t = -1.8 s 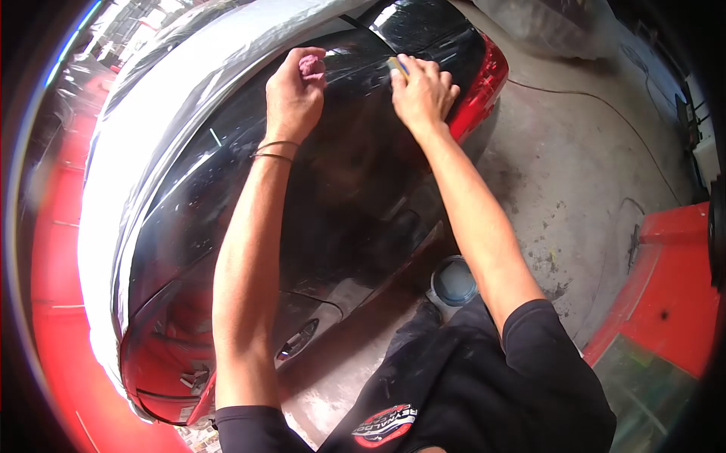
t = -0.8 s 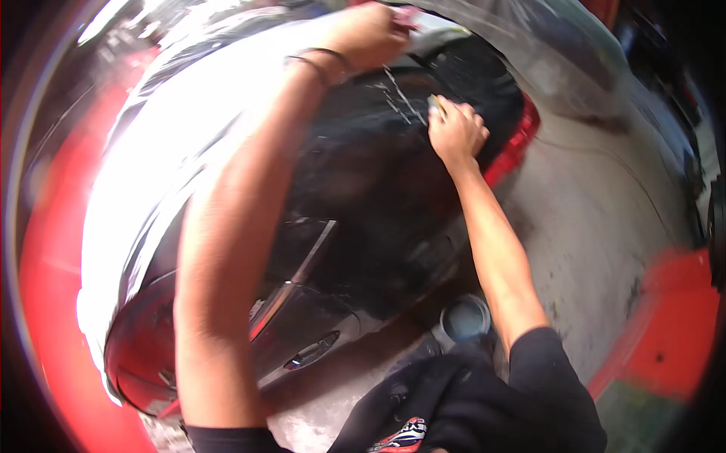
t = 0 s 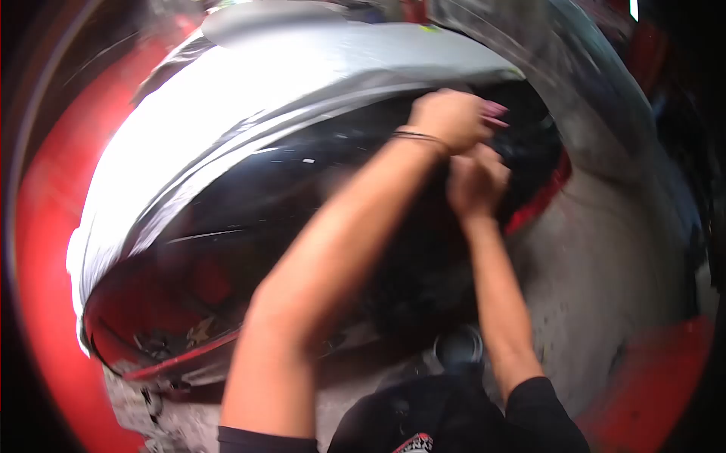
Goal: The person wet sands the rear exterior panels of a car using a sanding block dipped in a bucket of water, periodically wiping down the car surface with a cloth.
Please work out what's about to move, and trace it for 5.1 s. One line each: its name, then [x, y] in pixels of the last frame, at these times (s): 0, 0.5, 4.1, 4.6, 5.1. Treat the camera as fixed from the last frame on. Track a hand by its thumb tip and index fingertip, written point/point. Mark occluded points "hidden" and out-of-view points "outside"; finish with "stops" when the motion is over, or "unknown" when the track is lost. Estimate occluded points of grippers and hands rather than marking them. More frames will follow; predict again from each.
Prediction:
blue and yellow sanding block: [454, 147] [448, 150] hidden hidden [508, 191]
pink cloth: [492, 113] [395, 122] hidden hidden [467, 149]
left hand: [483, 133]/[478, 122] [410, 116]/[405, 119] unknown
right hand: [460, 156]/[466, 142] [444, 161]/[446, 148] unknown

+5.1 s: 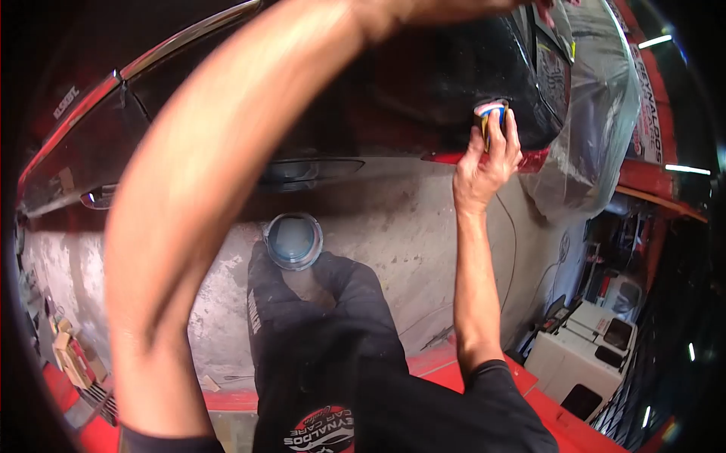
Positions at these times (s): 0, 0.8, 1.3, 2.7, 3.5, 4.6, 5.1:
blue and yellow sanding block: [492, 120] [436, 99] [370, 40] [291, 4] [294, 23] [341, 16] [315, 62]
pink cloth: [546, 11] hidden hidden hidden hidden hidden [314, 344]
left hand: outside [337, 366]/[336, 369] [344, 354]/[346, 357] [341, 350]/[342, 353] [328, 338]/[322, 336] [350, 349]/[347, 349] [312, 334]/[303, 335]
right hand: [474, 130]/[490, 109] [437, 120]/[423, 111] [393, 65]/[361, 58] [325, 31]/[281, 30] [301, 44]/[267, 39] [346, 47]/[312, 36] [353, 72]/[306, 82]

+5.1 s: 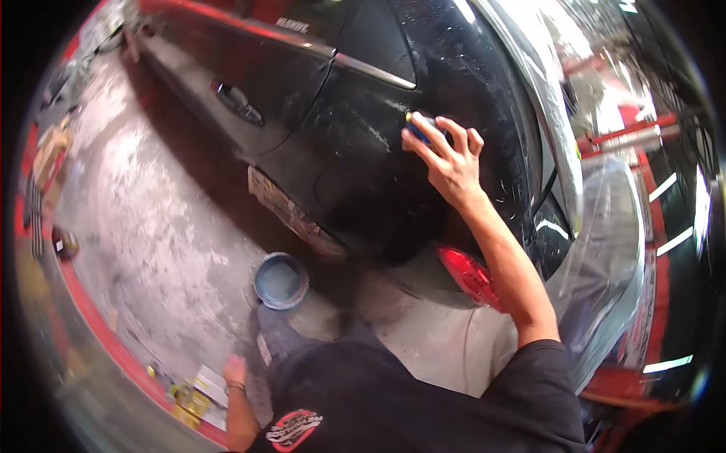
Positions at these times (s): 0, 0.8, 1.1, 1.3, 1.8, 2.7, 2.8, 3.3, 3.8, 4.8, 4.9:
blue and yellow sanding block: [416, 130] [422, 143] [448, 209] [405, 161] [393, 169] [440, 185] [485, 230] [527, 276] [533, 282] [522, 235] [516, 258]
pink cloth: [235, 362] hidden hidden hidden [326, 426] [267, 372] [269, 366] [488, 306] [466, 253] stops
left hand: [240, 353]/[231, 348] [327, 405]/[327, 410] [317, 410]/[312, 406] [307, 404]/[299, 401] [330, 419]/[329, 422] [275, 367]/[269, 362] [278, 360]/[274, 358] [494, 311]/[483, 308] [475, 254]/[459, 231] stops
right hand: [428, 148]/[407, 134] [429, 158]/[413, 144] [454, 224]/[440, 215] [427, 171]/[399, 167] [420, 171]/[391, 176] [440, 202]/[435, 188] [486, 243]/[483, 233] [522, 285]/[527, 278] [529, 286]/[533, 279] [522, 245]/[520, 237] [518, 262]/[516, 255]

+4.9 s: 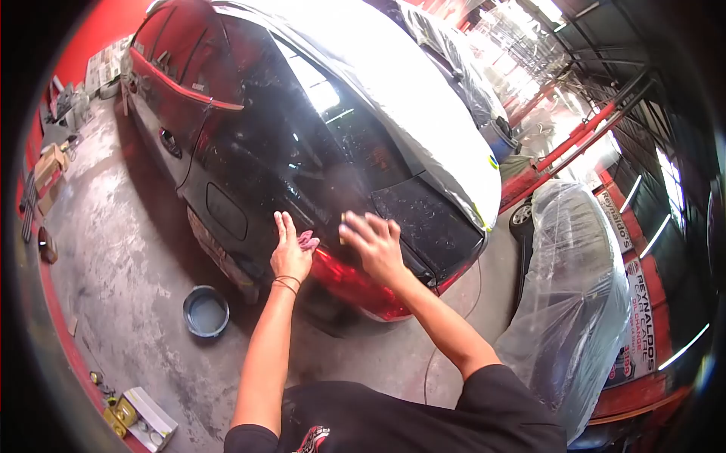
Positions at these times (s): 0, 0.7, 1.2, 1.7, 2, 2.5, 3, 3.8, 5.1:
blue and yellow sanding block: [348, 228] [314, 188] [304, 198] [283, 207] [303, 224] [260, 209] [265, 220] [323, 236] [395, 250]
pink cloth: [307, 241] [305, 245] [305, 247] [312, 261] [314, 259] [313, 262] [312, 260] [263, 308] [338, 132]
left hand: [314, 241]/[283, 209] [311, 248]/[281, 218] [310, 255]/[278, 227] [319, 265]/[283, 245] [319, 264]/[282, 240] [320, 262]/[280, 242] [319, 261]/[278, 241] [268, 309]/[256, 294] [339, 134]/[343, 127]
right hand: [357, 236]/[342, 222] [328, 203]/[314, 193] [312, 209]/[297, 201] [287, 218]/[274, 211] [306, 237]/[292, 228] [267, 219]/[254, 214] [273, 230]/[260, 227] [323, 248]/[316, 236] [383, 252]/[397, 244]

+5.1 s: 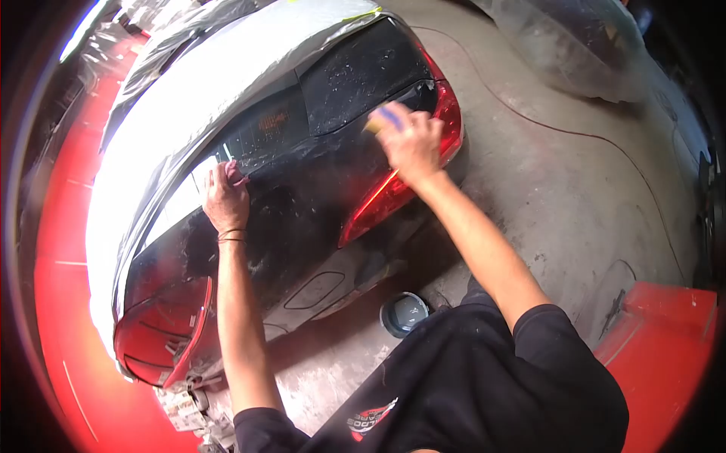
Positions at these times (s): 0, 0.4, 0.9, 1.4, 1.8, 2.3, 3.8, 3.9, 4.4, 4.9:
blue and yellow sanding block: [382, 120] [359, 122] [415, 84] [378, 129] [435, 86] [418, 93] [534, 289] [553, 292] [567, 364] [571, 317]
pink cloth: [235, 173] [237, 172] [236, 172] [236, 173] [236, 174] [237, 174] [516, 302] [541, 302] hidden hidden
left hand: [237, 173]/[229, 168] [237, 171]/[229, 165] [238, 171]/[229, 166] [233, 171]/[227, 167] [237, 173]/[228, 167] [236, 173]/[231, 166] [457, 313]/[453, 299] [435, 333]/[435, 324] [462, 354]/[461, 345] [464, 352]/[468, 340]
right hand: [382, 134]/[376, 116] [358, 136]/[354, 120] [410, 94]/[408, 79] [376, 143]/[371, 120] [433, 90]/[443, 84] [416, 94]/[427, 84] [550, 282]/[519, 279] [565, 286]/[541, 285] [570, 355]/[565, 353] [571, 312]/[568, 310]

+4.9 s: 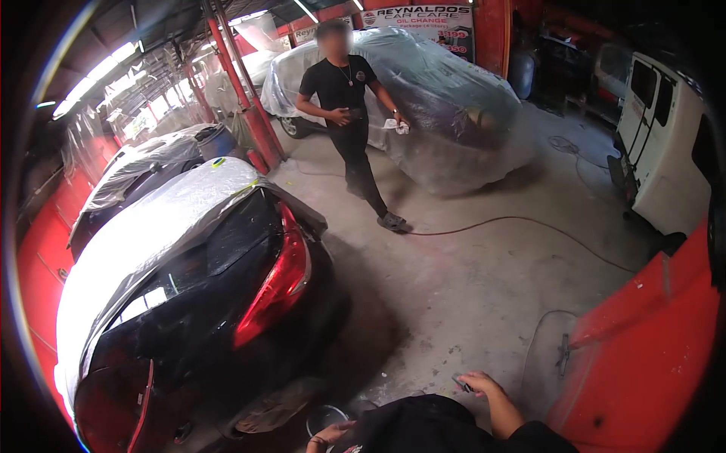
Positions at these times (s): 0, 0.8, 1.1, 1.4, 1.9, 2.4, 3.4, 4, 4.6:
blue and yellow sanding block: [463, 383] hidden hidden hidden hidden [464, 421] outside outside [205, 422]
left hand: [354, 432]/[360, 424] [337, 418]/[339, 412] [335, 408]/[338, 403] [347, 394]/[350, 390] [366, 379]/[368, 375] [338, 445]/[346, 437] outside outside [177, 429]/[188, 425]
right hand: [457, 378]/[459, 378] [469, 408]/[475, 419] [467, 403]/[474, 413] [465, 418]/[468, 428] [461, 411]/[464, 420] [458, 408]/[461, 416] [381, 448]/[388, 451] outside [201, 421]/[205, 414]

